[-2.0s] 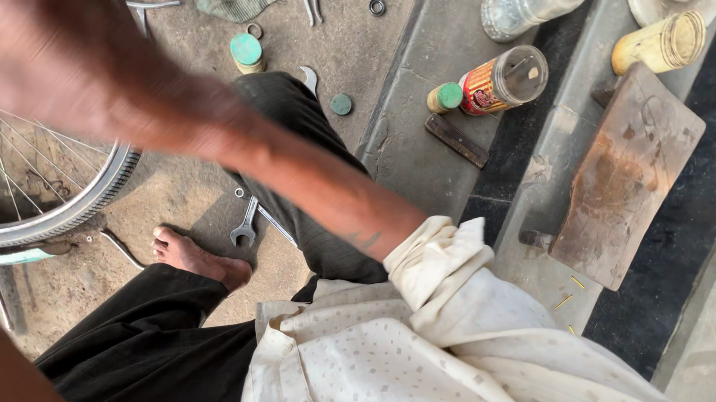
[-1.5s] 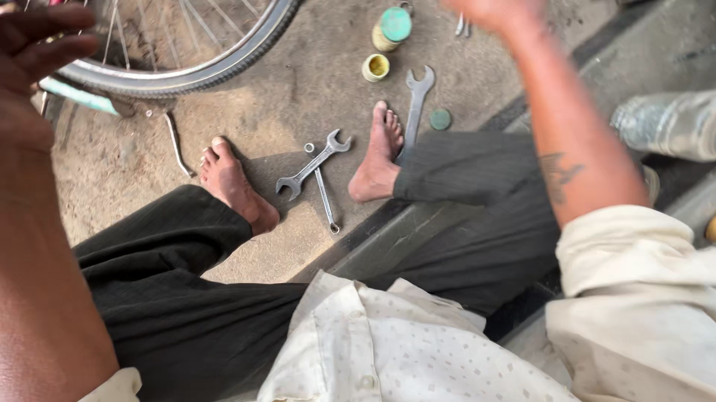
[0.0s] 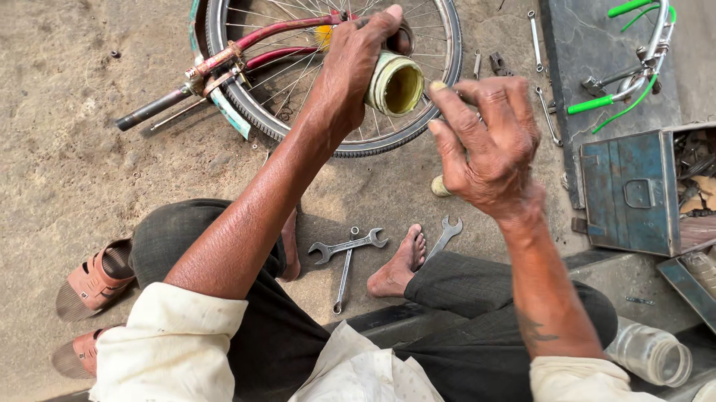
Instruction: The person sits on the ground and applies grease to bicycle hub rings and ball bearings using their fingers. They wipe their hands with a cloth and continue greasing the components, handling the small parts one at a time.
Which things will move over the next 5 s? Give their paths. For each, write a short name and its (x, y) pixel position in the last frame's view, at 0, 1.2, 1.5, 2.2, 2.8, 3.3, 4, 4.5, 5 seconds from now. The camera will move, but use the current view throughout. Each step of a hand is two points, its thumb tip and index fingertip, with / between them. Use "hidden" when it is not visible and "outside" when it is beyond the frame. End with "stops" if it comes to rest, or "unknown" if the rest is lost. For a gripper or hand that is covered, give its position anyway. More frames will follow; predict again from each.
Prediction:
small open jar of yellow grease: (395, 84) (387, 95) (389, 123) (389, 209) (399, 207) stops
metal bearing ring: hidden hidden hidden (403, 71) (435, 85) (436, 77) (465, 103) stops
metal bearing ring: hidden hidden hidden hidden hidden (416, 106) (426, 120) (418, 122) (419, 121)
left hand: (390, 9)/(398, 49) (373, 23)/(380, 60) (379, 69)/(385, 94) (393, 59)/(396, 84) (434, 71)/(428, 75) (427, 67)/(438, 91) (458, 83)/(455, 109) (453, 83)/(447, 114) (454, 79)/(445, 113)
right hand: (429, 116)/(430, 78) (403, 149)/(460, 92) (372, 145)/(454, 103) (376, 207)/(403, 171) (555, 79)/(543, 52) (588, 94)/(530, 64) (503, 160)/(508, 114) (463, 161)/(483, 115) (450, 167)/(472, 128)

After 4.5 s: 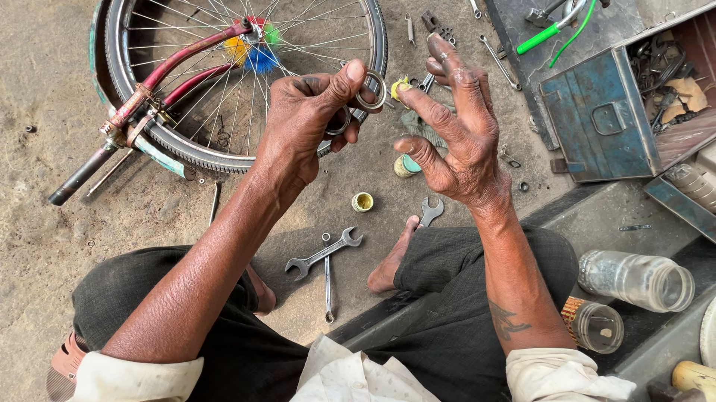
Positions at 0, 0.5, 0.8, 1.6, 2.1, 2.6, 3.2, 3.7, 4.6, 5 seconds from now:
metal bearing ring: (369, 90) (370, 89) (377, 89) (373, 89) (373, 88) (373, 84) (418, 120) (388, 93) (376, 84) (375, 74)
metal bearing ring: (336, 121) (335, 120) (340, 121) (340, 119) (339, 118) (340, 114) (390, 153) (355, 130) (342, 122) (339, 121)
left hand: (354, 72)/(365, 103) (353, 68)/(363, 102) (355, 66)/(369, 100) (354, 61)/(365, 100) (353, 63)/(364, 101) (354, 60)/(368, 94) (407, 127)/(420, 131) (362, 85)/(384, 109) (348, 75)/(369, 99) (349, 73)/(367, 88)
right hand: (394, 149)/(400, 94) (385, 156)/(392, 111) (436, 171)/(463, 74) (461, 148)/(479, 53) (459, 155)/(490, 61) (448, 154)/(456, 66) (536, 95)/(490, 25) (456, 170)/(479, 66) (441, 177)/(476, 65) (414, 183)/(463, 77)

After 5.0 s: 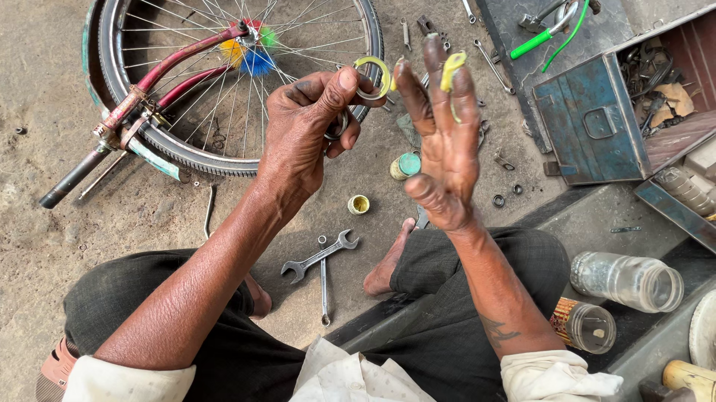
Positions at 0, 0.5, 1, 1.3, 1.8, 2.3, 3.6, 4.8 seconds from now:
metal bearing ring: (371, 78) (371, 78) (392, 95) (404, 121) (389, 94) (372, 77) (349, 52) (344, 51)
metal bearing ring: (336, 125) (336, 124) (358, 135) (375, 157) (351, 131) (333, 118) (316, 103) (316, 100)
left hand: (346, 77)/(363, 92) (346, 77)/(364, 92) (374, 100)/(385, 106) (390, 126)/(405, 131) (363, 88)/(382, 108) (344, 71)/(367, 85) (323, 53)/(343, 63) (322, 52)/(341, 60)
right hand: (410, 187)/(459, 83) (410, 174)/(469, 81) (482, 123)/(464, 41) (490, 101)/(461, 36) (476, 136)/(484, 36) (405, 155)/(453, 58) (388, 137)/(443, 44) (372, 137)/(422, 42)

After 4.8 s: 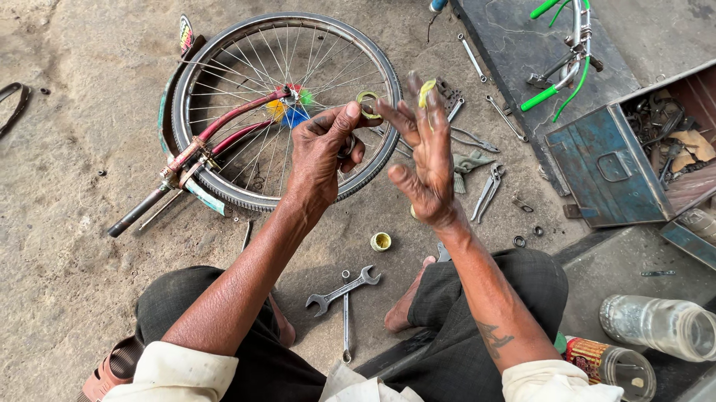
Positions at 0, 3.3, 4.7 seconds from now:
metal bearing ring: (369, 106) (324, 237) (335, 237)
metal bearing ring: (345, 145) hidden (376, 126)
left hand: (351, 106)/(366, 113) (325, 226)/(323, 220) (374, 104)/(376, 128)
right hand: (392, 173)/(433, 97) (663, 161)/(624, 122) (399, 213)/(433, 112)

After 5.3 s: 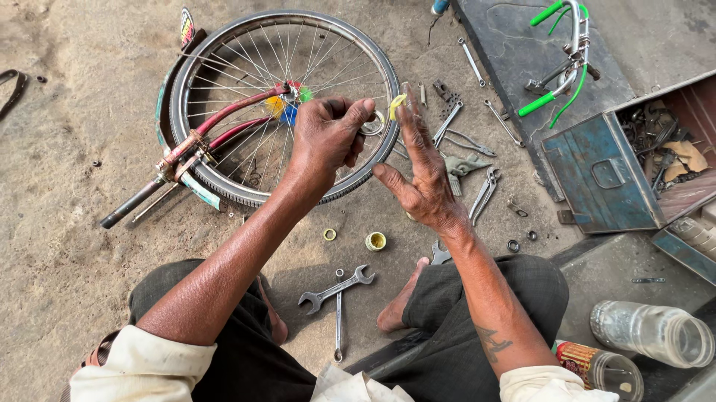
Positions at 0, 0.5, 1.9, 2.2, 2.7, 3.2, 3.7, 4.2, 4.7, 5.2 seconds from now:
metal bearing ring: (373, 122) (362, 116) (397, 131) (390, 126) (378, 151) (377, 154) (396, 95) (392, 96) (402, 120) (400, 115)
left hand: (371, 102)/(372, 120) (361, 97)/(363, 115) (388, 127)/(390, 137) (387, 123)/(383, 130) (377, 137)/(372, 144) (376, 151)/(369, 157) (376, 102)/(384, 104) (374, 98)/(381, 103) (384, 120)/(391, 123) (389, 118)/(389, 120)
right hand: (374, 170)/(401, 107) (396, 165)/(401, 114) (384, 151)/(416, 99) (415, 152)/(435, 111) (411, 169)/(426, 117) (399, 177)/(401, 127) (439, 174)/(494, 101) (420, 176)/(476, 107) (435, 173)/(494, 98) (448, 182)/(504, 107)

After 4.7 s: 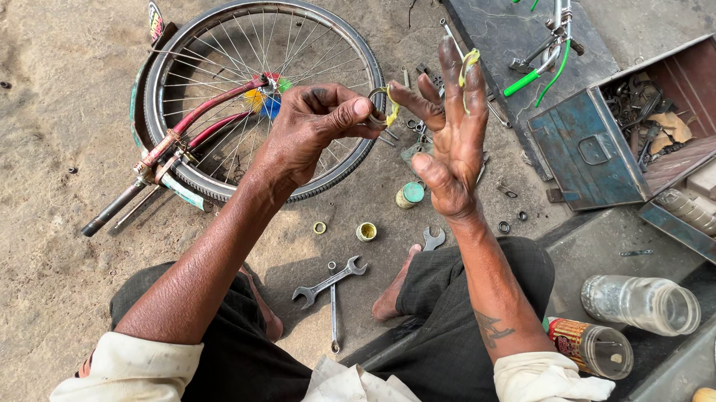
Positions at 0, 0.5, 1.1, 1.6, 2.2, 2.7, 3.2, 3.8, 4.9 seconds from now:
metal bearing ring: (381, 107) (379, 102) (378, 142) (388, 110) (417, 161) (386, 107) (381, 106) (381, 107) (378, 98)
left hand: (362, 108)/(371, 111) (368, 105)/(369, 107) (379, 141)/(372, 146) (377, 119)/(381, 124) (402, 155)/(417, 167) (360, 105)/(381, 118) (358, 101)/(378, 114) (359, 103)/(376, 117) (358, 103)/(374, 105)
right hand: (417, 160)/(473, 79) (431, 169)/(483, 88) (387, 172)/(416, 113) (474, 123)/(491, 59) (471, 126)/(500, 49) (444, 171)/(493, 91) (415, 181)/(459, 110) (416, 180)/(465, 107) (424, 174)/(477, 101)

